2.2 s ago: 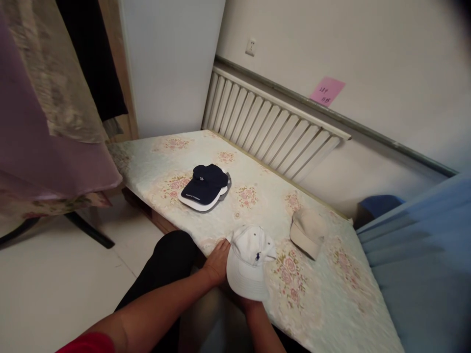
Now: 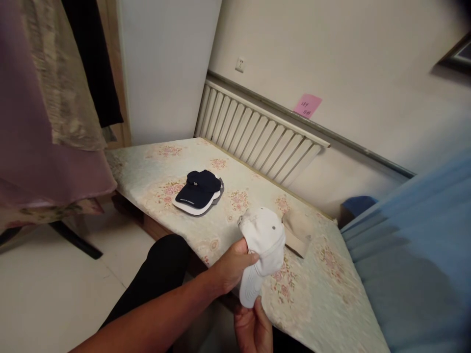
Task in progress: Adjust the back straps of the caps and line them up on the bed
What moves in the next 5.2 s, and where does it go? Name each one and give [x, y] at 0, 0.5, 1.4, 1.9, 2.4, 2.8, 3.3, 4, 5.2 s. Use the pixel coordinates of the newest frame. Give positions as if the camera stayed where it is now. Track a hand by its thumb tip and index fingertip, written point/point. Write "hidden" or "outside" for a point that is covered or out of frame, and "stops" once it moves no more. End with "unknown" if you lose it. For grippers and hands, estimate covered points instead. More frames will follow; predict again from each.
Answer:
white baseball cap: [263, 249] [256, 251] [266, 275] [273, 279] [274, 284] [275, 280] [283, 275] [261, 266] [252, 263]
left hand: [265, 257]/[268, 238] [255, 243]/[260, 236] [244, 246]/[262, 256] [251, 250]/[272, 264] [248, 265]/[263, 284] [244, 287]/[243, 268] [251, 299]/[263, 279] [235, 273]/[240, 268] [228, 270]/[231, 264]
right hand: [257, 295]/[259, 282] [255, 295]/[254, 280] [293, 301]/[276, 288] [319, 303]/[289, 277] [302, 281]/[274, 270] [294, 274]/[281, 263] [296, 271]/[295, 261] [233, 282]/[241, 264] [229, 280]/[235, 262]

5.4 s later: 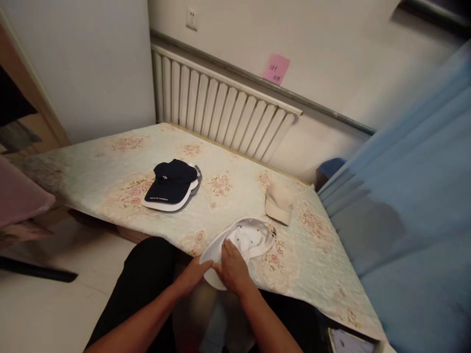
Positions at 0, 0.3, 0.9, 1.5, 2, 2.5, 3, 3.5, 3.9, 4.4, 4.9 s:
white baseball cap: [240, 245] [239, 244] [241, 244] [223, 243] [229, 217] [227, 223] [226, 225] [226, 225] [221, 228] [218, 228] [216, 230]
left hand: [215, 260]/[218, 251] [214, 254]/[216, 249] [221, 233]/[221, 230] [205, 236]/[210, 229] [217, 218]/[218, 214] [216, 231]/[216, 228] [204, 229]/[207, 237] [208, 218]/[205, 219] [193, 223]/[194, 223] stops
right hand: [214, 264]/[221, 243] [212, 264]/[220, 240] [212, 263]/[219, 238] [234, 252]/[231, 251] [247, 225]/[244, 221] [230, 244]/[228, 234] [216, 251]/[214, 238] [209, 257]/[213, 238] [211, 260]/[212, 240] [212, 263]/[205, 242] [195, 253]/[193, 235]

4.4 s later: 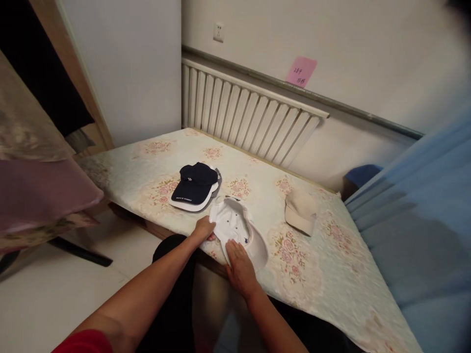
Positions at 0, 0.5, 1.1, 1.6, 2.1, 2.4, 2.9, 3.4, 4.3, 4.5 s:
white baseball cap: [238, 231] [236, 233] [234, 234] [240, 233] [256, 235] [255, 238] stops
left hand: [215, 225]/[215, 225] [214, 222]/[214, 223] [207, 213]/[206, 217] [221, 241]/[222, 239] [243, 253]/[248, 248] [235, 256]/[242, 247] [218, 242]/[215, 235] [222, 238]/[221, 241] [218, 242]/[216, 244] [217, 243]/[216, 244]
right hand: [232, 266]/[225, 244] [215, 254]/[214, 235] [218, 252]/[214, 237] [224, 251]/[222, 237] [264, 261]/[254, 250] [246, 262]/[246, 249] [234, 261]/[237, 244] [234, 261]/[236, 244] [215, 262]/[220, 241] [224, 262]/[227, 244]

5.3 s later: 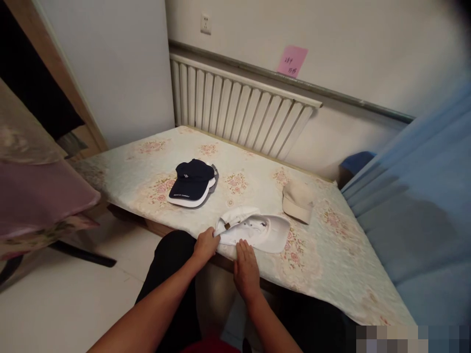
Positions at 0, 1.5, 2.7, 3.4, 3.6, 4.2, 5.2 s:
left hand: [217, 235]/[216, 239] [230, 247]/[233, 245] [224, 251]/[230, 246] stops
right hand: [240, 261]/[236, 244] [242, 248]/[234, 245] [243, 253]/[234, 247] [235, 240]/[235, 242] [234, 241]/[234, 243] [238, 242]/[234, 242] [239, 243]/[235, 242]

